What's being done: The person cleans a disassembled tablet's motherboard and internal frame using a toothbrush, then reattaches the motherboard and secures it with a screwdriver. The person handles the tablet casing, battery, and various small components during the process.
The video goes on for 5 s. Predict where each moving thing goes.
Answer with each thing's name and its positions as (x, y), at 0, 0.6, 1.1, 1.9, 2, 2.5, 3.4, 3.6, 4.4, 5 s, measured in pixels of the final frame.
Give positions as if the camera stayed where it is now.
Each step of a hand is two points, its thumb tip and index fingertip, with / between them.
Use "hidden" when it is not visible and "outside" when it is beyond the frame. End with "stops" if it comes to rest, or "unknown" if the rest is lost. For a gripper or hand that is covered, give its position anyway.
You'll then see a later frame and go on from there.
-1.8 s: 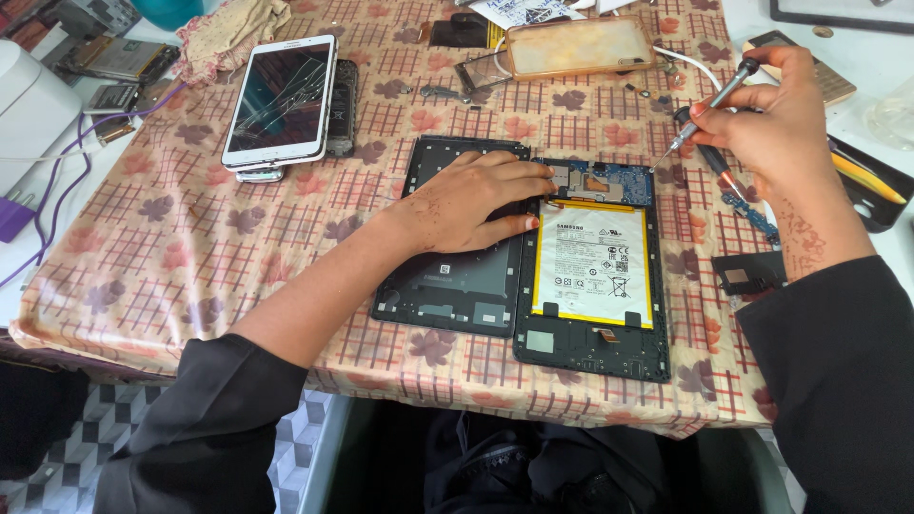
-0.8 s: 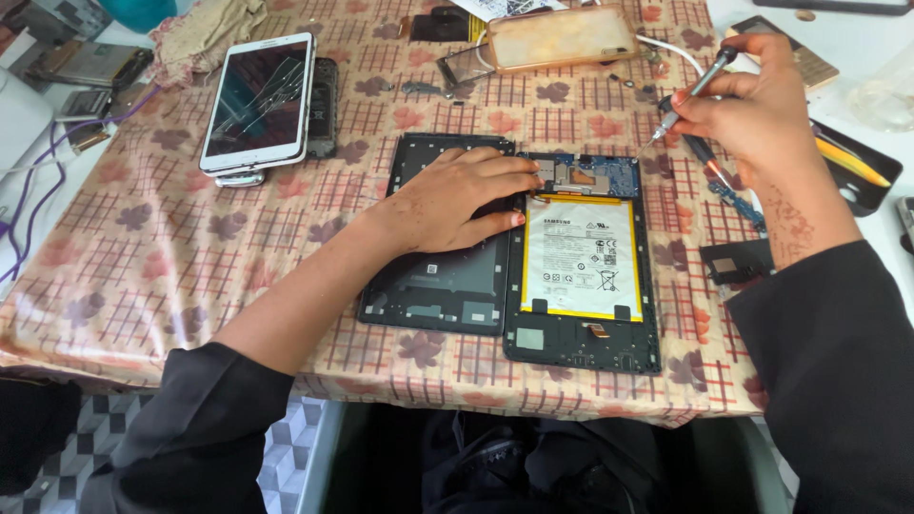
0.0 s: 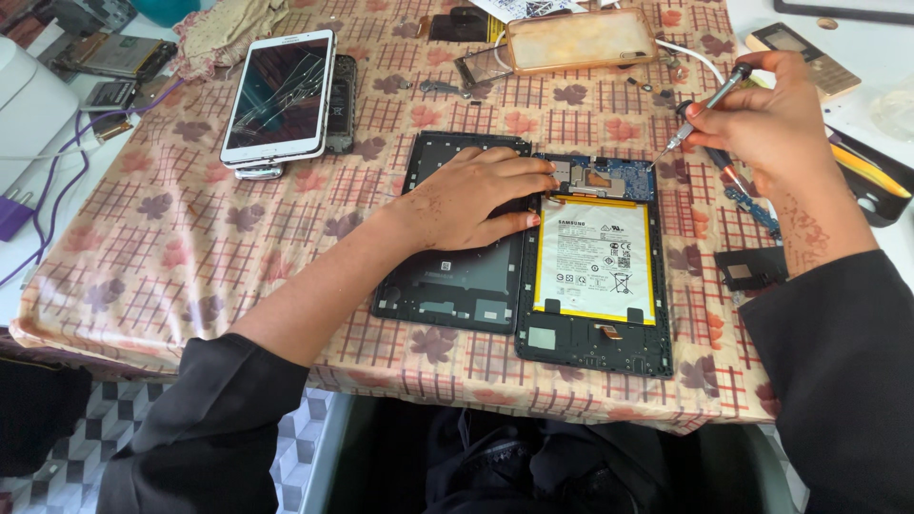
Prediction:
silver precision screwdriver: (707, 109) (707, 109) (712, 103) (706, 106) (709, 106) (704, 106) (715, 92) stops
left hand: (532, 223)/(551, 186) (532, 224)/(551, 185) (532, 224)/(550, 185) (537, 217)/(552, 185) (540, 213)/(557, 180) (594, 210)/(617, 163) (620, 195)/(644, 162) stops
right hand: (699, 110)/(745, 62) (700, 111)/(745, 64) (708, 106)/(753, 59) (698, 110)/(743, 65) (699, 109)/(745, 64) (693, 107)/(739, 63) (705, 95)/(760, 40) stops

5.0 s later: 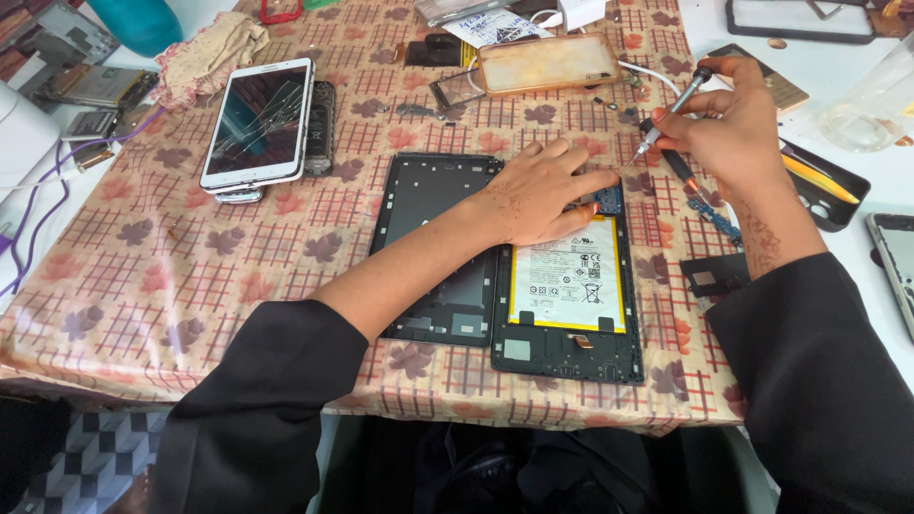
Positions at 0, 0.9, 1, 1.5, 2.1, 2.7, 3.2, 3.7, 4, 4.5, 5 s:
silver precision screwdriver: (671, 114) (649, 106) (649, 106) (649, 106) (634, 119) (660, 123) (650, 126) (652, 123) (656, 120) (650, 124) (650, 127)
left hand: (588, 216)/(612, 180) (584, 218)/(601, 182) (585, 217)/(602, 182) (585, 216)/(603, 182) (592, 208)/(613, 178) (463, 188)/(466, 174) (483, 197)/(479, 183) (485, 191)/(482, 186) (547, 228)/(538, 224) (554, 241)/(548, 232) (491, 183)/(495, 172)
right hand: (660, 116)/(706, 63) (637, 122)/(668, 48) (638, 122)/(668, 49) (639, 124)/(666, 52) (622, 136)/(648, 74) (645, 142)/(689, 74) (631, 150)/(670, 73) (633, 146)/(682, 66) (640, 140)/(685, 66) (642, 134)/(683, 74) (641, 136)/(682, 85)

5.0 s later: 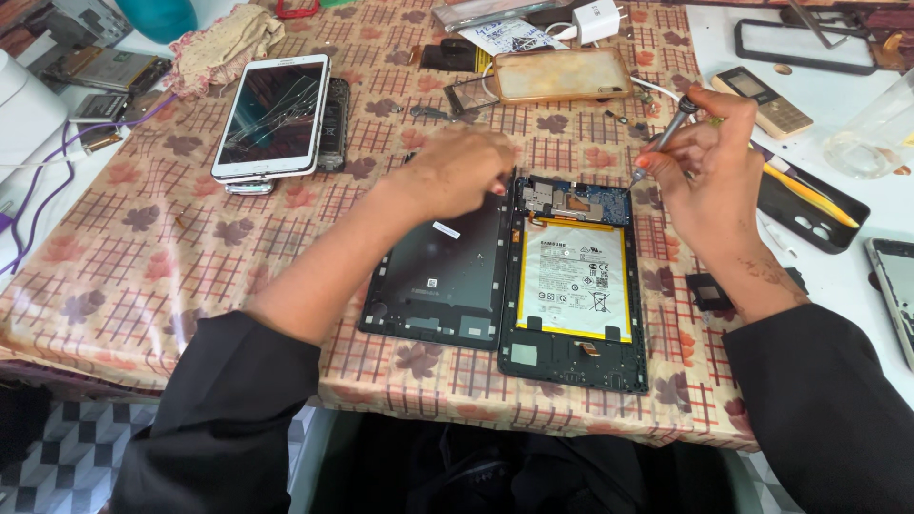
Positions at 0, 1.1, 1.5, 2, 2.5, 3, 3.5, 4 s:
silver precision screwdriver: (663, 143) (605, 183) (601, 185) (658, 141) (653, 148) stops
left hand: (500, 189)/(505, 178) (540, 240)/(542, 194) stops
right hand: (653, 152)/(697, 104) (591, 229)/(628, 129) (587, 233)/(621, 134) (630, 185)/(692, 91) (635, 188)/(684, 94) stops

